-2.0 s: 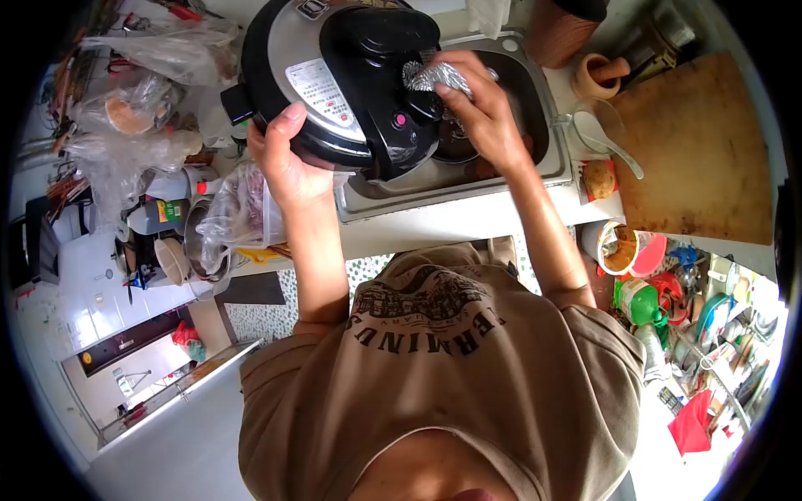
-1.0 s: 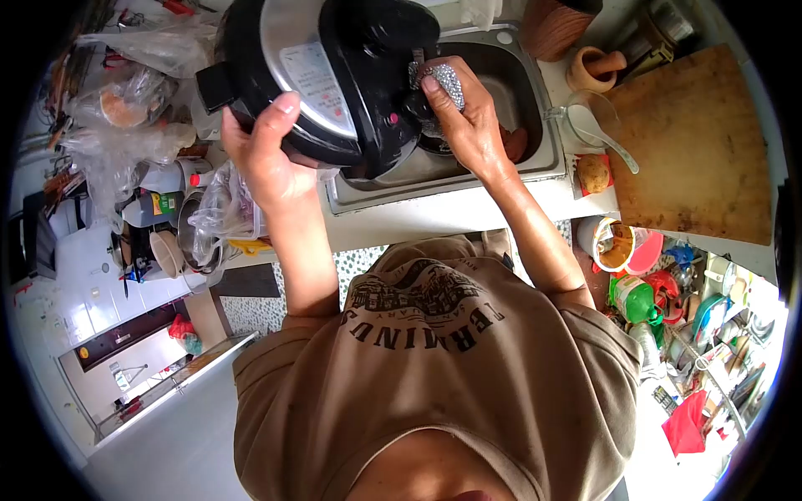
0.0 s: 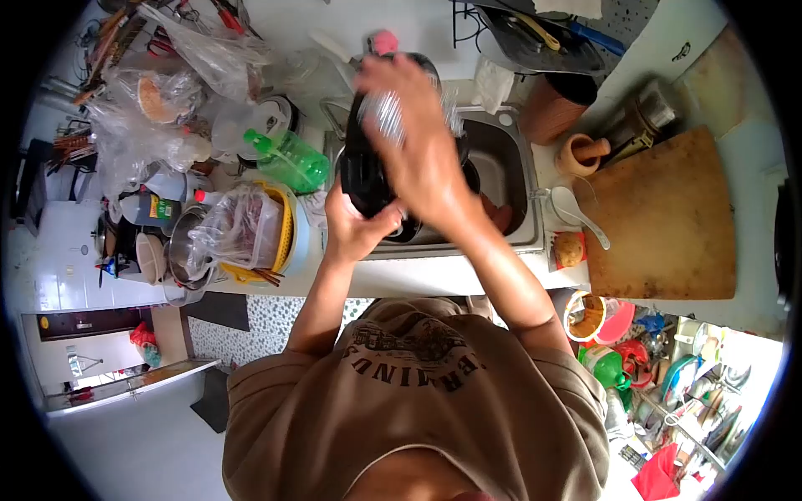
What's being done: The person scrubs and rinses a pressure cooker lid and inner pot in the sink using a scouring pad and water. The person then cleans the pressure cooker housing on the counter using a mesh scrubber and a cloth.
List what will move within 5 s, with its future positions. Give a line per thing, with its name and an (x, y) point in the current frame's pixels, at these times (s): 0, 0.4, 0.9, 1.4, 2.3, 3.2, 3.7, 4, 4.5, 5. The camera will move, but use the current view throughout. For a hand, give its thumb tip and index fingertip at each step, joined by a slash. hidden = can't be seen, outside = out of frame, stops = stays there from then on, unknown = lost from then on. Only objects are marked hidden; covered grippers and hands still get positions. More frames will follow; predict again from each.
black and silver pressure cooker lid: (373, 150) (407, 165) (378, 227) (349, 184) (377, 184) (398, 188) (391, 187) (383, 181) (383, 189) (388, 193)
silver mesh scouring cloth: (399, 118) (382, 147) (372, 164) (358, 145) (392, 168) (415, 169) (386, 166) (411, 165) (396, 186) (387, 162)
chrome flexible faucet sprayer: hidden (387, 157) (387, 157) (387, 157) (360, 148) (386, 153) (355, 150) (379, 151) (365, 169) (360, 151)
left hand: (401, 209)/(380, 155) (411, 247)/(401, 222) (364, 228)/(362, 221) (358, 186)/(348, 176) (342, 183)/(350, 188) (358, 198)/(374, 205) (352, 192)/(368, 200) (370, 179)/(367, 186) (392, 219)/(396, 211) (397, 222)/(399, 215)
right hand: (372, 123)/(363, 87) (433, 158)/(415, 156) (370, 166)/(353, 144) (349, 142)/(346, 125) (381, 165)/(391, 137) (402, 170)/(407, 152) (375, 162)/(379, 147) (399, 164)/(406, 148) (381, 185)/(387, 169) (375, 150)/(384, 138)

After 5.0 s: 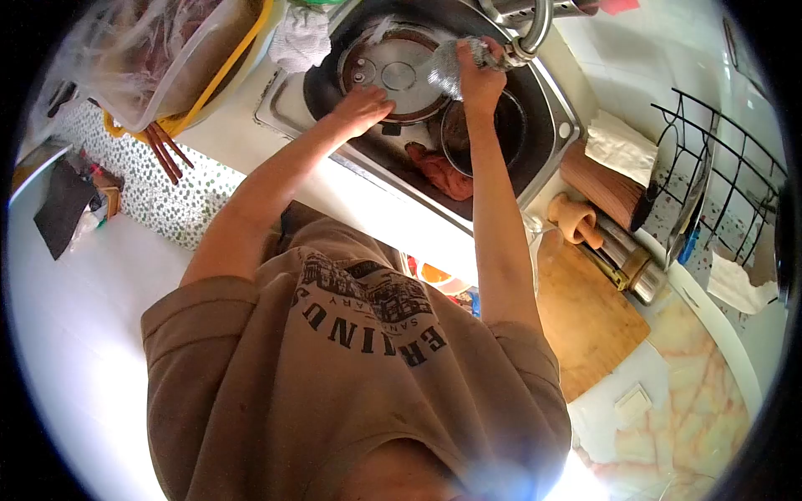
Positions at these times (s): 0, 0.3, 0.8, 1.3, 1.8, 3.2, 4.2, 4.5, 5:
black and silver pressure cooker lid: (397, 75) (389, 75) (396, 75) (396, 73) (400, 74) (400, 74) (397, 81) (392, 77) (418, 53)
silver mesh scouring cloth: (454, 66) (419, 80) (455, 87) (447, 102) (440, 108) (441, 69) (453, 106) (450, 85) (482, 96)
chrome flexible faucet sprayer: (469, 53) (435, 54) (460, 67) (448, 77) (448, 81) (451, 72) (460, 88) (456, 75) (487, 87)
left hand: (376, 112)/(384, 106) (372, 112)/(383, 103) (371, 109)/(382, 103) (372, 114)/(382, 107) (389, 126)/(405, 101) (408, 13)/outside (351, 67)/(350, 51) (386, 127)/(392, 113) (422, 92)/(409, 76)
right hand: (458, 43)/(477, 38) (422, 51)/(432, 45) (445, 72)/(462, 54) (438, 86)/(444, 71) (433, 93)/(451, 71) (464, 63)/(460, 51) (451, 85)/(461, 77) (459, 73)/(470, 66) (482, 81)/(500, 67)

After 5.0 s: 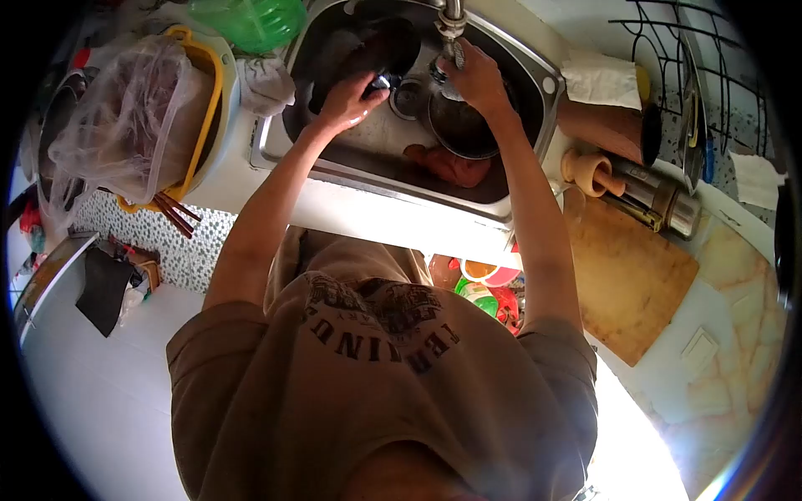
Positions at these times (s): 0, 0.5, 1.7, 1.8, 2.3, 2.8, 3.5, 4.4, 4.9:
black and silver pressure cooker lid: (373, 60) (333, 97) (317, 430) (318, 420) (324, 392) hidden hidden hidden hidden
silver mesh scouring cloth: (445, 78) hidden (464, 93) (478, 103) (498, 127) (429, 127) hidden hidden (393, 54)
black inner pot: (467, 115) (467, 115) (467, 115) (467, 115) (467, 115) (466, 110) (415, 107) (408, 94) (410, 85)
chrome flexible faucet sprayer: (445, 68) hidden (428, 64) stops
left hand: (388, 94)/(372, 84) (240, 106)/(275, 92) (323, 393)/(315, 403) (328, 382)/(320, 391) (305, 365)/(293, 381) (378, 112)/(370, 104) (383, 107)/(369, 102) (389, 114)/(363, 84) (390, 114)/(365, 87)
right hand: (438, 63)/(451, 45) (426, 58)/(440, 27) (447, 81)/(453, 66) (455, 90)/(459, 74) (491, 119)/(509, 107) (413, 134)/(424, 107) (364, 132)/(366, 134) (384, 108)/(383, 93) (387, 46)/(399, 41)

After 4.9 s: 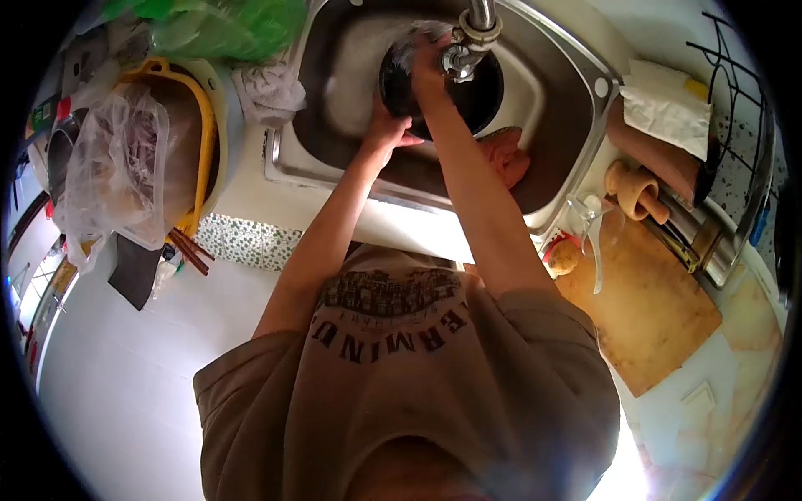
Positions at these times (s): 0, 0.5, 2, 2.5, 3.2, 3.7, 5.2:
silver mesh scouring cloth: (421, 43) hidden hidden hidden (535, 160) (513, 132) (515, 154)
black inner pot: (441, 81) (433, 88) (446, 96) (464, 102) (447, 94) (517, 160) (405, 64)
left hand: (417, 116)/(389, 82) (393, 110)/(376, 76) (397, 106)/(380, 75) (414, 110)/(395, 76) (447, 144)/(451, 135) (519, 147)/(519, 135) (420, 28)/(427, 18)
right hand: (412, 34)/(428, 27) (397, 106)/(394, 98) (437, 92)/(432, 79) (442, 101)/(436, 81) (540, 165)/(551, 151) (515, 139)/(530, 119) (501, 172)/(515, 162)

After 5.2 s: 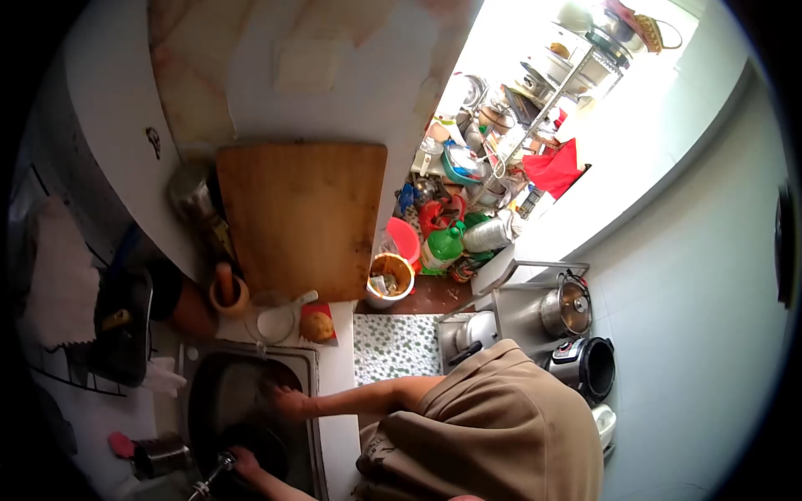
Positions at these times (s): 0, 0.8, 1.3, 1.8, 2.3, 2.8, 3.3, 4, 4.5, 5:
silver mesh scouring cloth: (271, 386) (262, 399) stops
chrome flexible faucet sprayer: (226, 462) (226, 462) (226, 462) (226, 462) (226, 462) (243, 463) (242, 465) (232, 461) stops
left hand: (230, 449)/(222, 446) (243, 462)/(230, 456) (236, 463)/(227, 459) (234, 478)/(230, 462) (232, 471)/(235, 453) (253, 454)/(236, 454) (232, 457)/(235, 458) (244, 465)/(232, 461) (246, 481)/(229, 479) (271, 477)/(269, 477)
right hand: (276, 409)/(268, 397) (244, 455)/(241, 453) (240, 461)/(237, 465) (252, 480)/(239, 476) (258, 473)/(243, 472) (305, 415)/(303, 414) (315, 413)/(309, 412) (257, 442)/(256, 444) (241, 460)/(220, 446) (250, 473)/(234, 468)

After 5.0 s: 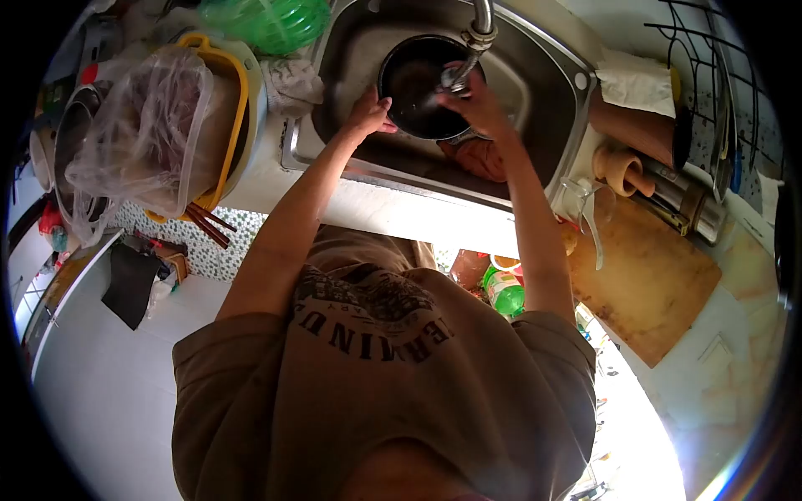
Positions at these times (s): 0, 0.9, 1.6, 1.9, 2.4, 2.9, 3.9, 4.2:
silver mesh scouring cloth: (485, 126) (472, 132) (426, 91) (423, 78) (437, 73) (448, 119) (410, 254) (396, 301)
left hand: (391, 97)/(384, 90) (389, 95)/(375, 106) (379, 25)/(372, 10) (379, 23)/(375, 9) (412, 6)/outside (406, 164)/(407, 150) (375, 427)/(371, 437) (382, 415)/(376, 425)
right hand: (436, 92)/(443, 65) (484, 134)/(491, 120) (411, 94)/(420, 78) (412, 92)/(420, 80) (449, 68)/(439, 59) (470, 110)/(452, 105) (492, 161)/(494, 148) (380, 307)/(375, 300)

